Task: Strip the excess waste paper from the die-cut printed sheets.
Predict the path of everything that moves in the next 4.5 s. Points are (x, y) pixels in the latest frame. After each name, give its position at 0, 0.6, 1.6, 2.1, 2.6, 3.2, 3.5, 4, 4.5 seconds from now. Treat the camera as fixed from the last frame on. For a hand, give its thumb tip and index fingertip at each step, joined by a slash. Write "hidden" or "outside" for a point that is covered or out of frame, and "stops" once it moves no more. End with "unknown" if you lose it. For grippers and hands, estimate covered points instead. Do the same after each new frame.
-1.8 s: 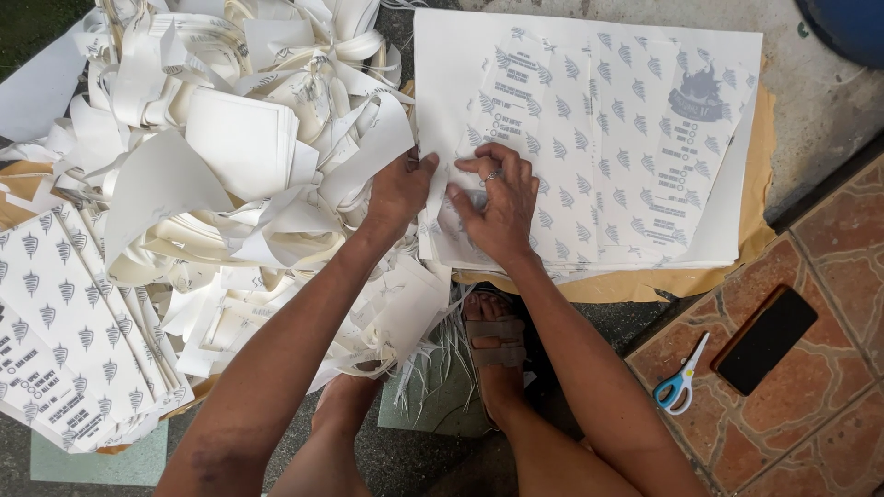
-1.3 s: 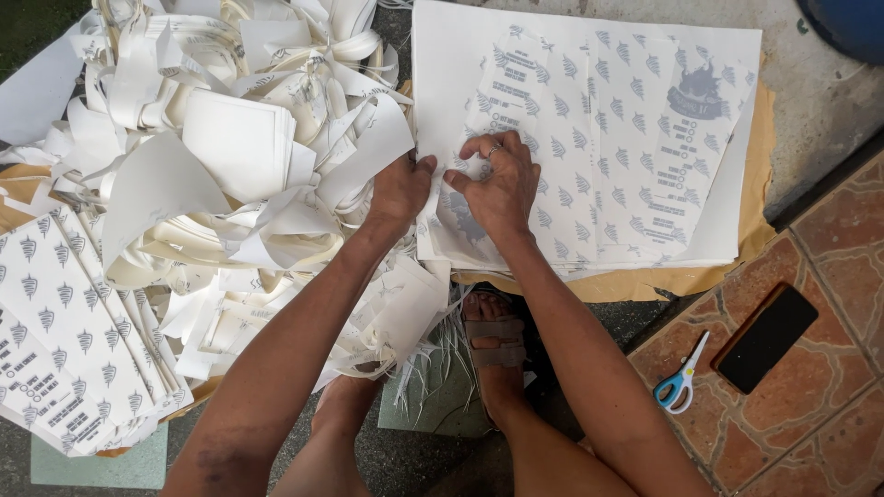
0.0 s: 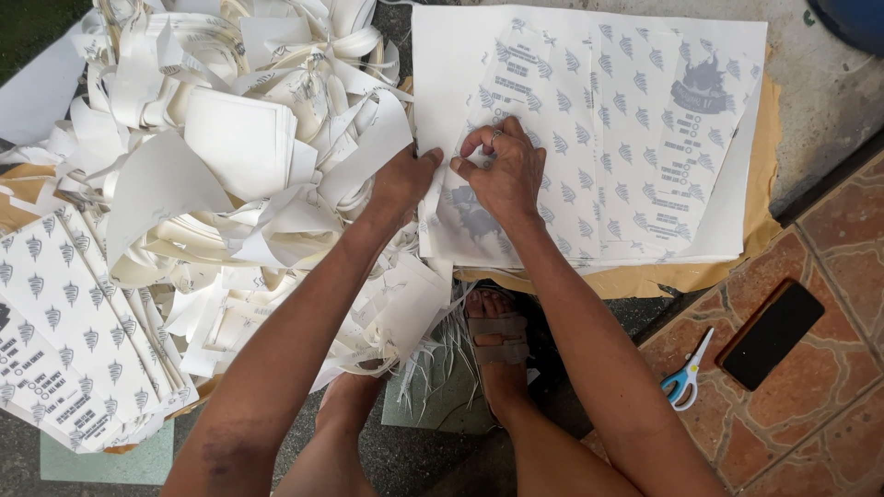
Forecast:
white waste paper border: (442, 94) (443, 85) (440, 77) (439, 75) (439, 78) (473, 59) (514, 64) (556, 76) (506, 68)
left hand: (439, 142)/(419, 142) (441, 131)/(423, 134) (443, 142)/(423, 117) (442, 140)/(432, 97) (445, 142)/(418, 106) (491, 119)/(484, 101) (524, 133)/(515, 123) (529, 153)/(535, 136) (497, 163)/(501, 131)
right hand: (457, 162)/(465, 159) (456, 170)/(471, 154) (448, 164)/(475, 151) (446, 161)/(474, 151) (450, 163)/(470, 153) (504, 132)/(511, 113) (513, 158)/(538, 129) (541, 174)/(543, 149) (521, 156)/(525, 123)

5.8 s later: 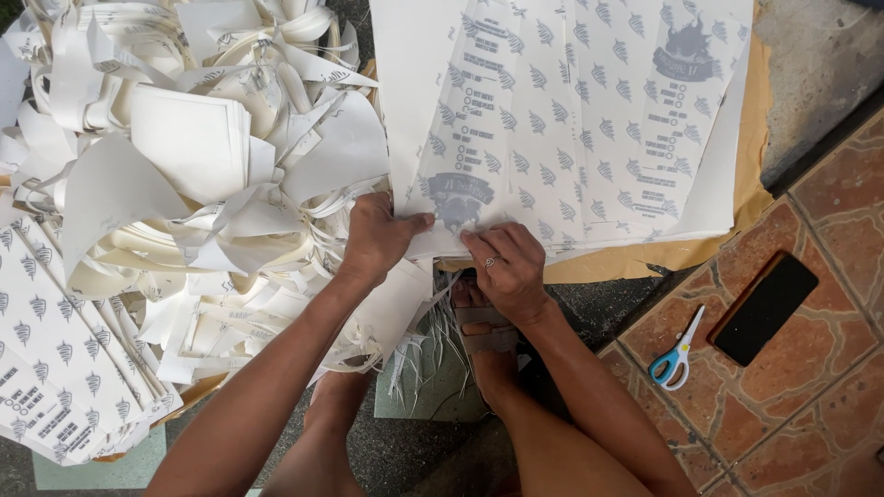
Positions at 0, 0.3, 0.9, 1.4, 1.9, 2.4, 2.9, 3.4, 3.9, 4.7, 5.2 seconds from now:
bundle of printed die-cut wrapper sheets: (504, 124) (501, 123) (548, 104) (749, 107) (704, 117) (683, 124) (676, 121) (670, 121) (677, 121) (674, 123) (668, 123)
white waste paper border: (412, 90) (411, 89) (499, 36) outside (783, 64) (751, 62) (742, 64) (740, 67) (745, 74) (738, 76) (720, 78)
left hand: (431, 214)/(417, 216) (425, 215)/(414, 214) (552, 171)/(535, 161) (528, 169)/(526, 172) (617, 164)/(597, 156) (623, 174)/(608, 174) (623, 184)/(611, 180) (603, 159)/(606, 174) (600, 163)/(604, 158) (607, 166)/(604, 152) (617, 141)/(604, 155)
right hand: (465, 235)/(459, 232) (467, 232)/(458, 227) (600, 188)/(603, 174) (787, 182)/(825, 171) (749, 188)/(767, 180) (653, 212)/(674, 193) (645, 202)/(658, 191) (640, 199)/(659, 193) (641, 201)/(659, 188) (652, 199)/(659, 177) (641, 203)/(665, 175)

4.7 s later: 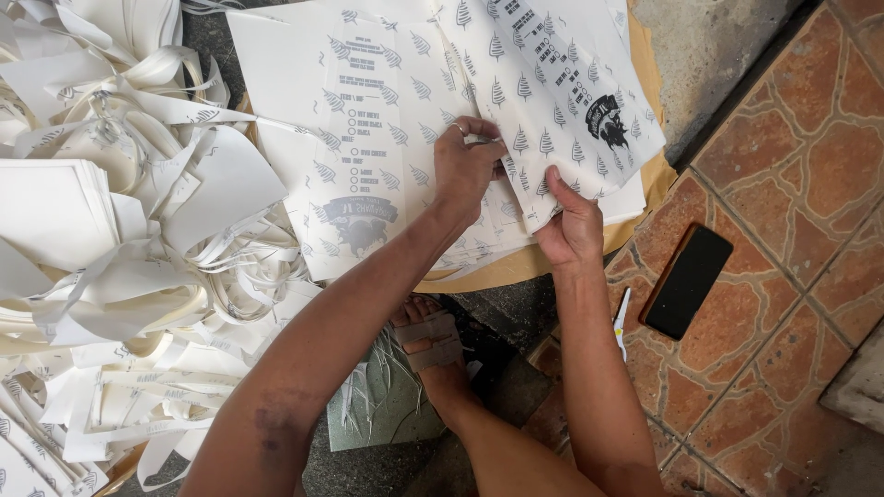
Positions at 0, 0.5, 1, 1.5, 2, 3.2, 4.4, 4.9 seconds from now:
bundle of printed die-cut wrapper sheets: (558, 94) (552, 94) (554, 88) (553, 88) (559, 87) (402, 127) (414, 132) (416, 124)
white waste paper border: (605, 41) (588, 45) (602, 37) (600, 38) (601, 40) (289, 78) (298, 81) (295, 67)
left hand: (505, 143)/(501, 130) (508, 118)/(502, 133) (518, 157)/(505, 149) (504, 175)/(492, 131) (512, 176)/(484, 120) (360, 164)/(349, 150) (367, 174)/(355, 166) (353, 184)/(344, 180)
right hand: (553, 169)/(558, 148) (542, 174)/(562, 144) (537, 169)/(553, 151) (538, 172)/(553, 162) (540, 170)/(553, 158) (512, 193)/(497, 155) (482, 115)/(482, 115) (488, 98)/(486, 103)

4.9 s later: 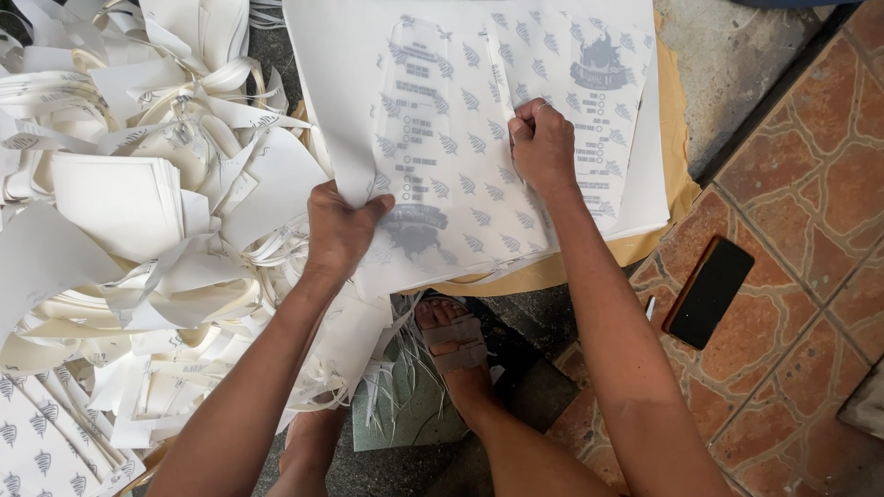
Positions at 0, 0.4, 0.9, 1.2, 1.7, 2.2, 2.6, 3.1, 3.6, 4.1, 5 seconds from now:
bundle of printed die-cut wrapper sheets: (449, 145) (451, 149) (451, 152) (457, 153) (461, 162) (466, 190) (472, 196) (489, 207) (487, 198) (506, 170) (529, 137)
white waste paper border: (340, 90) (345, 89) (344, 94) (365, 87) (365, 92) (396, 90) (403, 83) (417, 104) (410, 117) (408, 112) (397, 162)
left hand: (387, 201)/(379, 197) (386, 200)/(379, 193) (387, 209)/(382, 202) (399, 209)/(367, 240) (395, 212)/(361, 241) (497, 73)/outside (535, 64)/(511, 43) (540, 61)/(506, 40) (499, 18)/(474, 30) (420, 64)/(403, 49) (432, 145)/(444, 126)
right hand: (518, 121)/(515, 126) (508, 121)/(509, 128) (522, 119)/(518, 127) (507, 91)/(495, 85) (493, 102)/(495, 74) (494, 117)/(510, 123) (507, 102)/(564, 132) (503, 110)/(520, 98) (529, 111)/(542, 105) (575, 91)/(591, 94) (619, 94)/(641, 108)

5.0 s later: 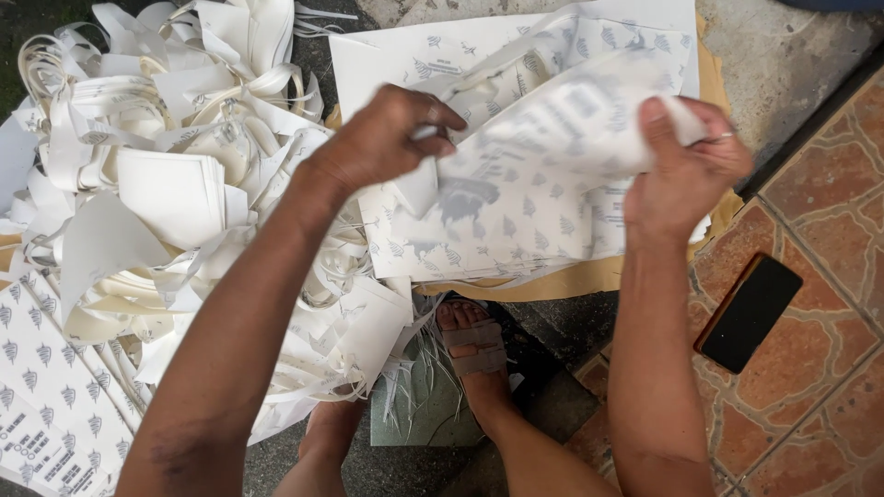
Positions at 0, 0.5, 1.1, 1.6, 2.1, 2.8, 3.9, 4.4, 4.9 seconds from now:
bundle of printed die-cut wrapper sheets: (552, 145) (563, 156) (582, 186) (571, 192) (574, 192) (575, 186) (529, 135) (529, 121) (556, 129)
white waste paper border: (418, 168) (418, 139) (421, 135) (418, 115) (418, 121) (401, 106) stops
left hand: (453, 152)/(467, 133) (428, 157)/(452, 148) (451, 204)/(481, 187) (440, 198)/(450, 201) (485, 195)/(438, 208) (463, 165)/(482, 162) (416, 207)/(425, 196) (470, 194)/(475, 175) (457, 160)/(412, 150)
right hand: (647, 102)/(672, 116) (709, 123)/(721, 136) (706, 159)/(731, 160) (691, 164)/(719, 166) (691, 162)/(703, 166) (732, 148)/(746, 163) (632, 42)/(654, 46) (607, 32)/(630, 37) (673, 72)/(681, 78)

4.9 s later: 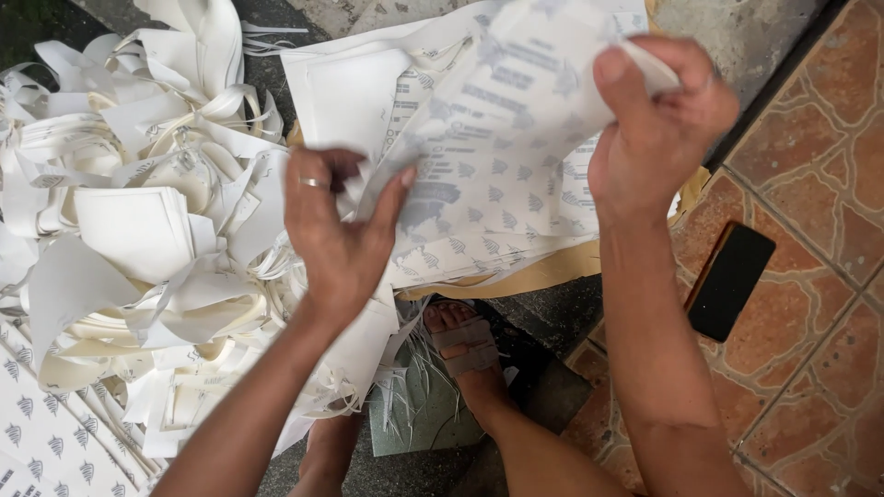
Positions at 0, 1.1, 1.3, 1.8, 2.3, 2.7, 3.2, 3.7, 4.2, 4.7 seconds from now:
bundle of printed die-cut wrapper sheets: (504, 124) (434, 262) (437, 267) (436, 269) (435, 280) (442, 303) (442, 323) (427, 314) (428, 275) (431, 255)
left hand: (410, 164)/(361, 160) (431, 258)/(424, 258) (435, 265)/(426, 264) (433, 270)/(426, 268) (435, 278)/(430, 275) (433, 303)/(429, 303) (428, 339)/(427, 323) (409, 333)/(411, 319) (401, 308)/(408, 302) (397, 271)/(409, 269)
right hand: (609, 57)/(619, 61) (523, 192)/(522, 188) (529, 172)/(528, 177) (528, 192)/(526, 191) (552, 195)/(539, 185) (550, 219)/(551, 202) (543, 219)/(547, 211) (552, 211)/(550, 199) (512, 250)/(530, 204) (488, 234)/(490, 166)

